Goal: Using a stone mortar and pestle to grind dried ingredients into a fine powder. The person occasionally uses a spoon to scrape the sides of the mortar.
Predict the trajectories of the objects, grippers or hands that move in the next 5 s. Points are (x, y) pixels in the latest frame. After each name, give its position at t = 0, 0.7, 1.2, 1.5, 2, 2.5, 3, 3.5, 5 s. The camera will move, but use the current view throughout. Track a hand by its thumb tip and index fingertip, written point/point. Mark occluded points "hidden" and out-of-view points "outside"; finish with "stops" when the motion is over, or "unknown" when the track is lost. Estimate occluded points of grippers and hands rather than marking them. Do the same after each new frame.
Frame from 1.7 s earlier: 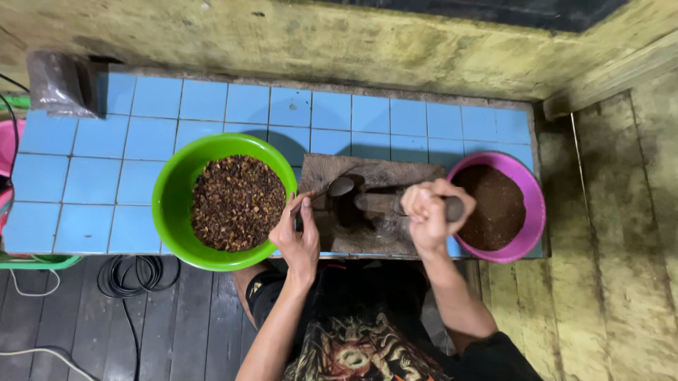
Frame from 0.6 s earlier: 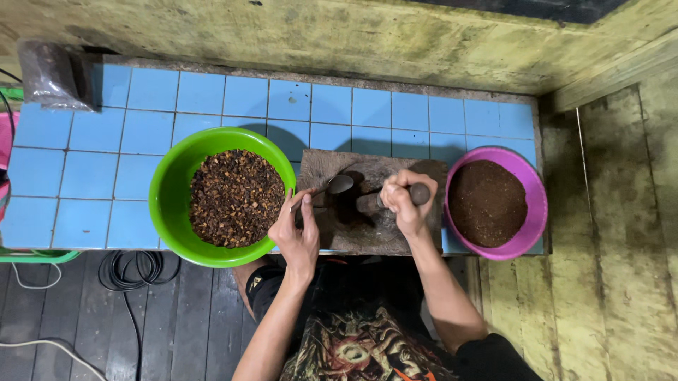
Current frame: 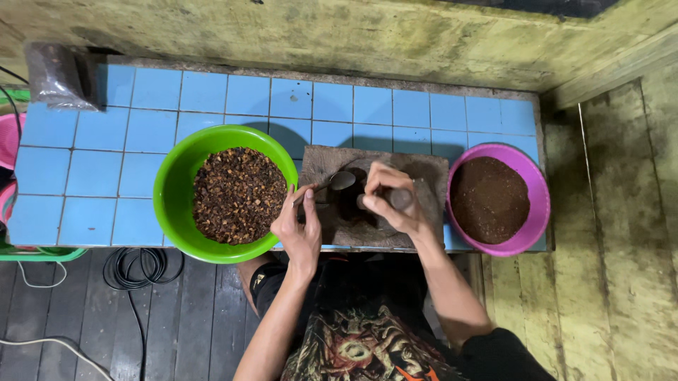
long dark pestle: (381, 200) (388, 195) (414, 194) (386, 197) (395, 192) (400, 199) (391, 193) (385, 200) (403, 191)
right hand: (363, 199)/(368, 204) (387, 176)/(392, 202) (429, 174)/(431, 193) (380, 180)/(387, 205) (404, 175)/(408, 193) (409, 181)/(412, 185) (395, 173)/(401, 197) (388, 181)/(391, 203) (416, 166)/(420, 192)

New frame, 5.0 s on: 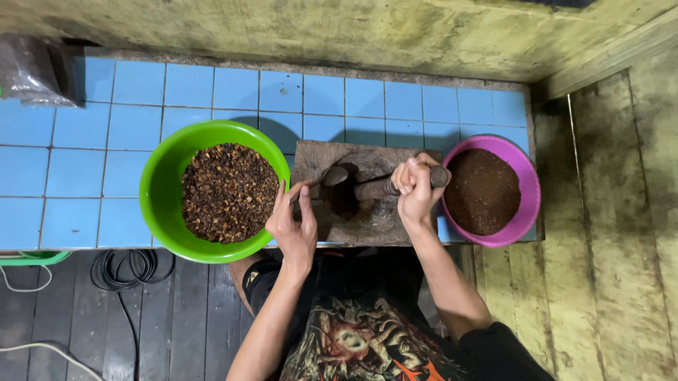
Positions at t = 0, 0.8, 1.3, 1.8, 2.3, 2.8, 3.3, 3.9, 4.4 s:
long dark pestle: (396, 185) (391, 181) (383, 184) (385, 192) (385, 199) (391, 197) (405, 195) (393, 189) (396, 186)
right hand: (409, 160)/(414, 186) (396, 160)/(403, 183) (387, 162)/(392, 186) (392, 168)/(395, 195) (387, 178)/(393, 204) (391, 180)/(399, 199) (419, 183)/(424, 209) (395, 172)/(400, 194) (393, 169)/(398, 195)

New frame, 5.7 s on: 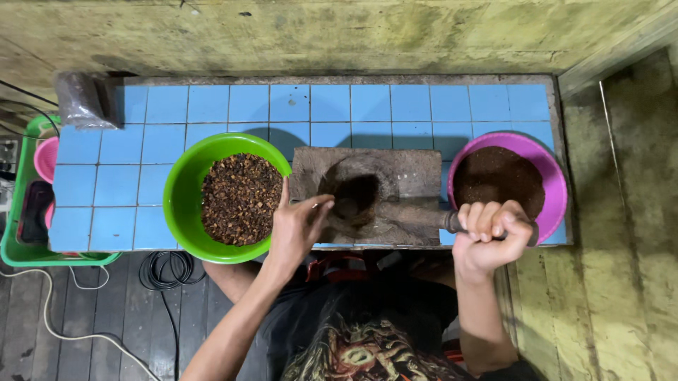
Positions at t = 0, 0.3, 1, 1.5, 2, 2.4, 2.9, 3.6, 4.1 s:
long dark pestle: (447, 220) (448, 214) (438, 206) (431, 201) (428, 199) stops
metal spoon: (334, 205) (337, 205) (336, 207) (327, 206) (324, 202) (329, 193) (339, 192) (333, 193) (326, 202)
left hand: (331, 206)/(334, 200) (337, 200)/(339, 197) (329, 211)/(333, 203) (323, 216)/(328, 207) (318, 201)/(323, 195) (327, 187)/(332, 183) (337, 193)/(344, 187) (329, 198)/(335, 188) (317, 205)/(321, 198)
right hand: (509, 219)/(501, 236) (533, 203)/(521, 220) (515, 194)/(507, 211) (507, 190)/(494, 208) (503, 186)/(490, 204) stops

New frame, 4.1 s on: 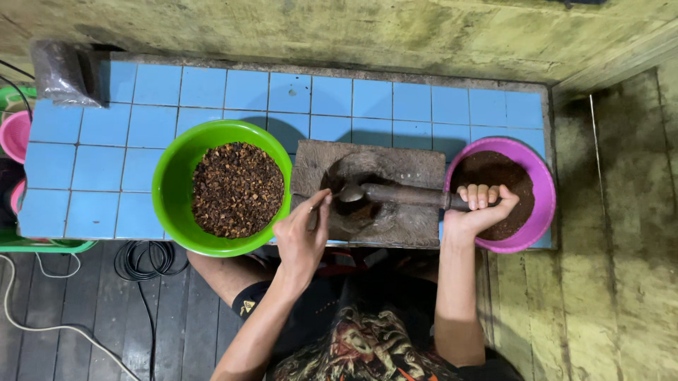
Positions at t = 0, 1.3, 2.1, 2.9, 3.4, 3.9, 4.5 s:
left hand: (327, 200)/(332, 193) (340, 194)/(348, 193) (335, 205)/(351, 203) (333, 207)/(347, 205) (330, 217)/(342, 213) (329, 211)/(344, 204) (334, 217)/(344, 214)

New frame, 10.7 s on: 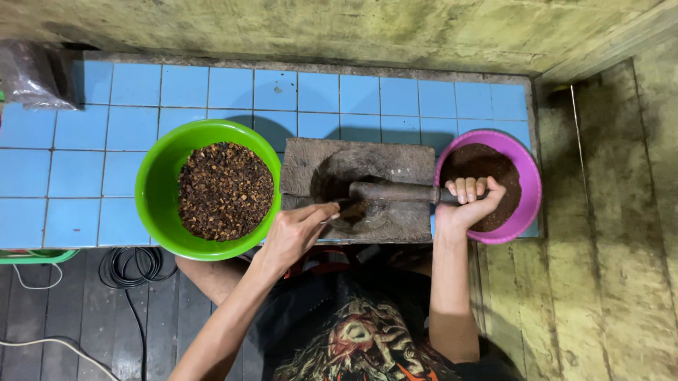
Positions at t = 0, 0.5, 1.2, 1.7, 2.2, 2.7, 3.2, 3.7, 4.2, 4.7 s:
metal spoon: (337, 205) (328, 192) (321, 190) (321, 190) (319, 187) (322, 192) (319, 190) (319, 191) (320, 193) (332, 194)
left hand: (330, 216)/(342, 214) (322, 211)/(332, 207) (313, 191)/(319, 185) (314, 189)/(320, 183) (307, 185)/(313, 179) (316, 188)/(322, 183) (307, 187)/(313, 181) (308, 186)/(313, 181) (310, 188)/(313, 179) (323, 187)/(328, 180)

